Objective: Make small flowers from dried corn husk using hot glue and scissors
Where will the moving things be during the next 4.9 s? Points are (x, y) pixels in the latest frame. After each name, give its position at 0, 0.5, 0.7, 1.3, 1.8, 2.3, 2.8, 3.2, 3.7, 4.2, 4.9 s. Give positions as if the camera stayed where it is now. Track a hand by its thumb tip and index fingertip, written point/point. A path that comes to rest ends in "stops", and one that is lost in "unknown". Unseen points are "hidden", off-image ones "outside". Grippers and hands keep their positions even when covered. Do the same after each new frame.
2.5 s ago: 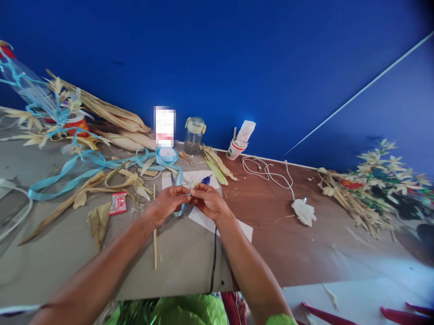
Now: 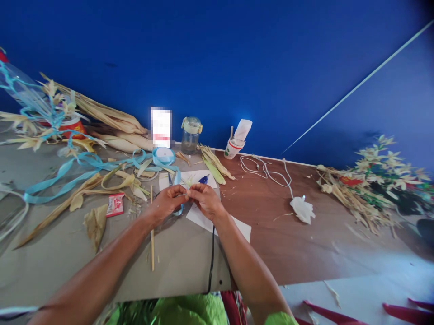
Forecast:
small corn husk flower: (189, 184) (187, 184) (189, 185) (194, 184) (192, 185) (194, 182) (199, 181) (196, 182) (200, 183) (201, 185) (197, 185)
right hand: (186, 192)/(190, 193) (190, 191)/(188, 187) (189, 193)/(189, 191) (193, 189)/(193, 189) (191, 189)/(193, 189) (191, 186)/(193, 188) (197, 185)/(193, 185) (188, 189)/(191, 185) (196, 186)/(195, 186) (198, 190)/(195, 189) (192, 191)/(193, 189)

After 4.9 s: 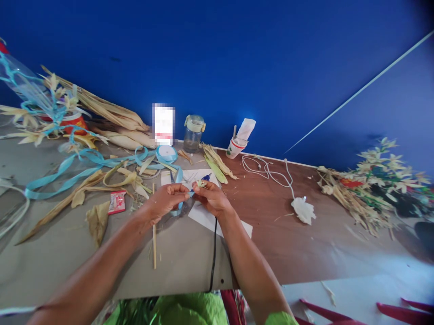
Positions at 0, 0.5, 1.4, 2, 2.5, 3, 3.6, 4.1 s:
small corn husk flower: (201, 184) (198, 185) (194, 185) stops

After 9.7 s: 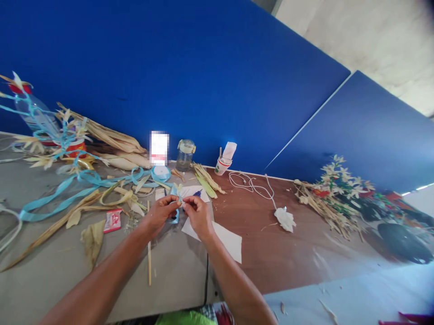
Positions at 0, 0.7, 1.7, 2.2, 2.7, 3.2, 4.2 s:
light blue ribbon: (177, 210) (177, 210) (178, 210) (176, 210) (175, 194) (175, 202) (175, 207)
blue hot glue gun: (193, 199) (193, 199) (193, 199) (193, 199) (193, 199) (193, 205) (199, 212)
left hand: (183, 203)/(180, 204) (181, 202)/(178, 204) (184, 203)/(181, 208) (184, 203)/(180, 209) (182, 204)/(179, 213) (178, 198)/(175, 204) (175, 196)/(173, 202)
right hand: (184, 203)/(184, 201) (194, 200)/(192, 201) (186, 208)/(186, 210) (186, 207)/(185, 212) (187, 205)/(186, 206) (193, 216)/(200, 205) (202, 219)/(192, 221)

